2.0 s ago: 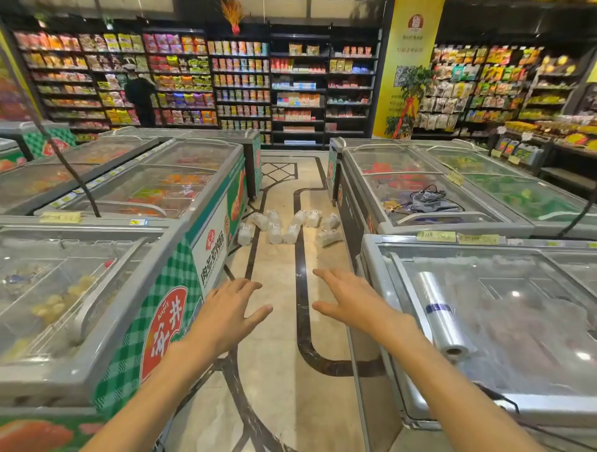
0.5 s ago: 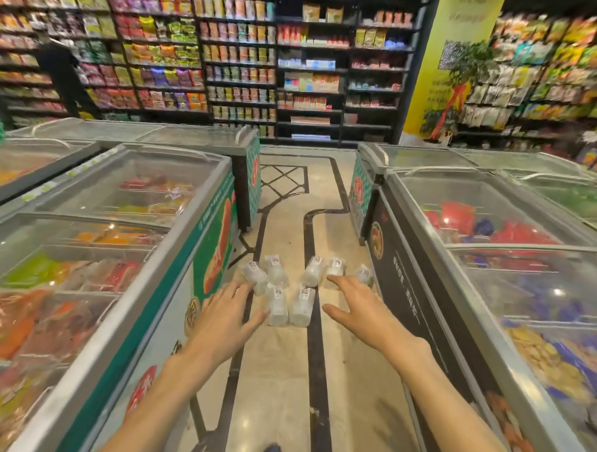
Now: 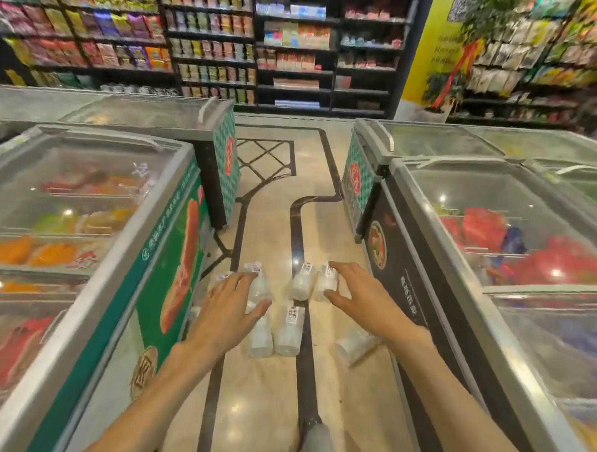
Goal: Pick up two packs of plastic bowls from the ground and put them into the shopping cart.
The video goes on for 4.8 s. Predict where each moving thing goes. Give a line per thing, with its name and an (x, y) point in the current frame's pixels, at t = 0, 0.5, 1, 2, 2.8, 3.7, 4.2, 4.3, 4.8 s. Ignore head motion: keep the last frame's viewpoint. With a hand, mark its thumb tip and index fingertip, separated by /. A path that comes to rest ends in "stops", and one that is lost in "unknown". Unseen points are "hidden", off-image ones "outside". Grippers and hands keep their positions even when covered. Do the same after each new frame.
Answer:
clear pack of plastic bowls: (260, 337) (260, 337) (260, 337) (250, 335) (255, 333) (301, 213) (371, 194) (399, 211) outside
clear pack of plastic bowls: (290, 330) (290, 330) (290, 330) (290, 327) (297, 328) (345, 219) (431, 228) (464, 265) hidden
left hand: (270, 296)/(258, 269) (281, 228)/(272, 219) (271, 294)/(255, 285) (262, 332)/(242, 321) (266, 329)/(246, 317) (313, 209)/(290, 188) (382, 195)/(384, 155) (409, 213)/(419, 167) outside
right hand: (326, 290)/(331, 262) (310, 223)/(311, 213) (290, 277)/(290, 271) (282, 319)/(301, 310) (284, 321)/(304, 310) (335, 206)/(363, 193) (415, 200)/(477, 186) (448, 228)/(531, 228) unknown

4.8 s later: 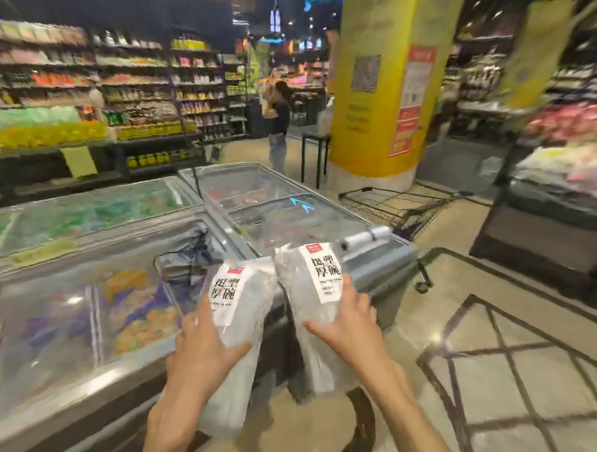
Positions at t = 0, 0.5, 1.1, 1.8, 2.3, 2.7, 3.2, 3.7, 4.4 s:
clear pack of plastic bowls: (231, 343) (425, 257) (498, 202) (520, 164) (486, 148) (448, 143) (432, 148) (412, 172) (386, 222)
clear pack of plastic bowls: (317, 319) (501, 275) (564, 215) (564, 167) (514, 143) (463, 135) (424, 136) (400, 150) (380, 197)
left hand: (254, 342)/(209, 281) (443, 256)/(413, 217) (512, 199)/(493, 176) (532, 159)/(513, 144) (493, 142)/(476, 132) (453, 141)/(437, 134) (427, 150)/(423, 145) (406, 173)/(411, 172) (382, 219)/(386, 225)
right hand: (303, 317)/(350, 271) (490, 263)/(546, 246) (553, 203)/outside (556, 160)/(586, 152) (509, 138)/(524, 130) (461, 135)/(464, 126) (420, 142)/(409, 134) (398, 160)/(382, 152) (384, 203)/(367, 197)

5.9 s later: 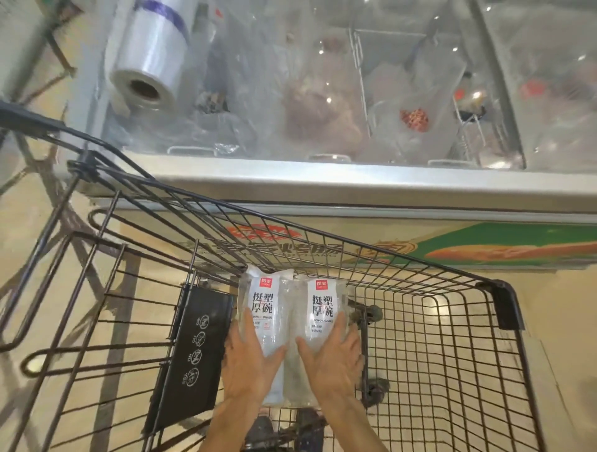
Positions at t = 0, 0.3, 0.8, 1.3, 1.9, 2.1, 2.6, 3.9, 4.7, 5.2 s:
clear pack of plastic bowls: (262, 336) (238, 365) (238, 365) hidden hidden hidden hidden hidden hidden hidden
clear pack of plastic bowls: (315, 337) (290, 407) (290, 407) hidden hidden hidden hidden hidden hidden hidden
left hand: (289, 341)/(244, 303) (253, 330)/(239, 285) unknown
right hand: (297, 336)/(345, 311) (302, 328)/(311, 303) unknown

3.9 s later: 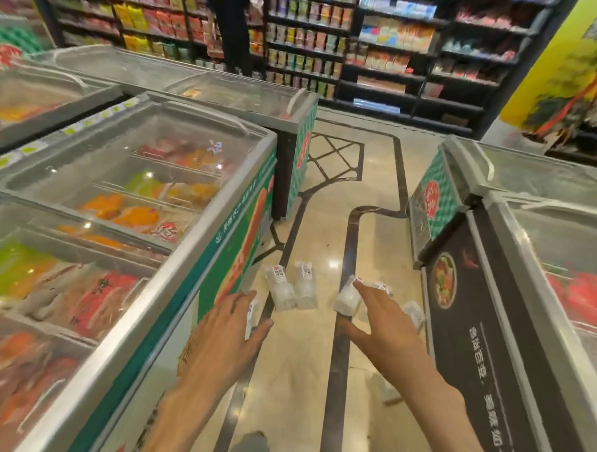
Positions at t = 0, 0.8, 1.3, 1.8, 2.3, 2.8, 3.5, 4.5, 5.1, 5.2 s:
clear pack of plastic bowls: (280, 287) (280, 287) (280, 287) (277, 283) (273, 286) (275, 287) (302, 236) (485, 230) outside hidden
clear pack of plastic bowls: (305, 284) (305, 284) (305, 284) (305, 284) (304, 282) (305, 286) (333, 247) (537, 345) hidden hidden
left hand: (271, 320)/(255, 290) (306, 212)/(296, 207) (293, 267)/(277, 258) (290, 282)/(271, 275) (284, 284)/(264, 273) (286, 285)/(268, 274) (313, 235)/(297, 218) (495, 238)/(512, 194) unknown
right hand: (340, 319)/(356, 281) (332, 208)/(338, 200) (311, 251)/(316, 244) (307, 281)/(313, 274) (296, 277)/(313, 268) (296, 282)/(311, 271) (325, 234)/(343, 223) (531, 286)/outside unknown

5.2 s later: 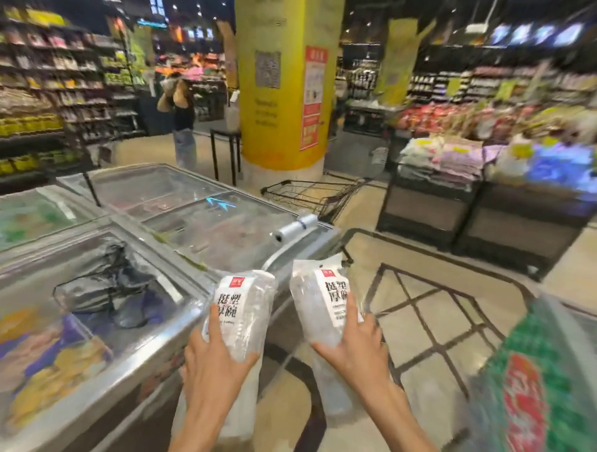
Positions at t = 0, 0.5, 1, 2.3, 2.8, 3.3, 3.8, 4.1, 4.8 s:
clear pack of plastic bowls: (233, 349) (337, 234) (388, 201) (393, 147) (354, 142) (327, 145) (304, 158) (294, 176) (288, 206)
clear pack of plastic bowls: (328, 337) (400, 247) (436, 207) (416, 145) (368, 138) (324, 134) (295, 146) (287, 159) (283, 181)
left hand: (260, 345)/(206, 301) (351, 239)/(328, 204) (400, 201)/(384, 175) (399, 144)/(385, 135) (357, 139)/(344, 134) (323, 146)/(317, 144) (299, 162)/(301, 162) (289, 177)/(293, 183) (281, 204)/(286, 212)
right hand: (311, 337)/(357, 289) (385, 242)/(433, 226) (425, 201)/(463, 191) (411, 142)/(423, 134) (365, 138)/(367, 129) (322, 140)/(312, 130) (295, 156)/(280, 150) (289, 166)/(274, 162) (287, 187)/(273, 181)

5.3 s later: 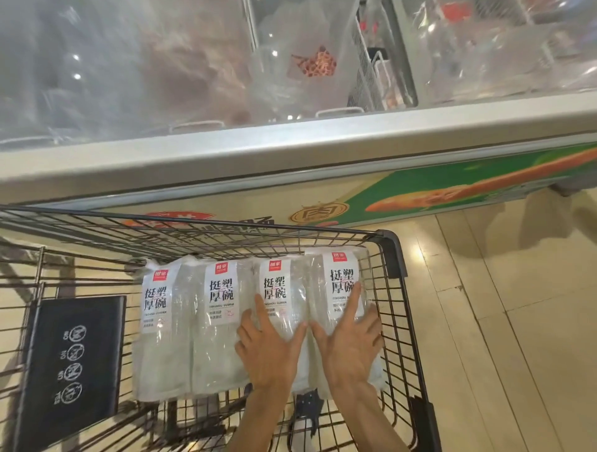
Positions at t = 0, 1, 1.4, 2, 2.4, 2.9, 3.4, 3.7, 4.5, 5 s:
clear pack of plastic bowls: (280, 322) (268, 382) (268, 382) hidden hidden hidden hidden hidden hidden hidden
clear pack of plastic bowls: (343, 317) outside outside hidden hidden hidden hidden hidden hidden hidden
left hand: (304, 318)/(253, 295) (218, 321)/(199, 269) unknown
right hand: (306, 320)/(365, 286) (303, 305)/(321, 259) unknown

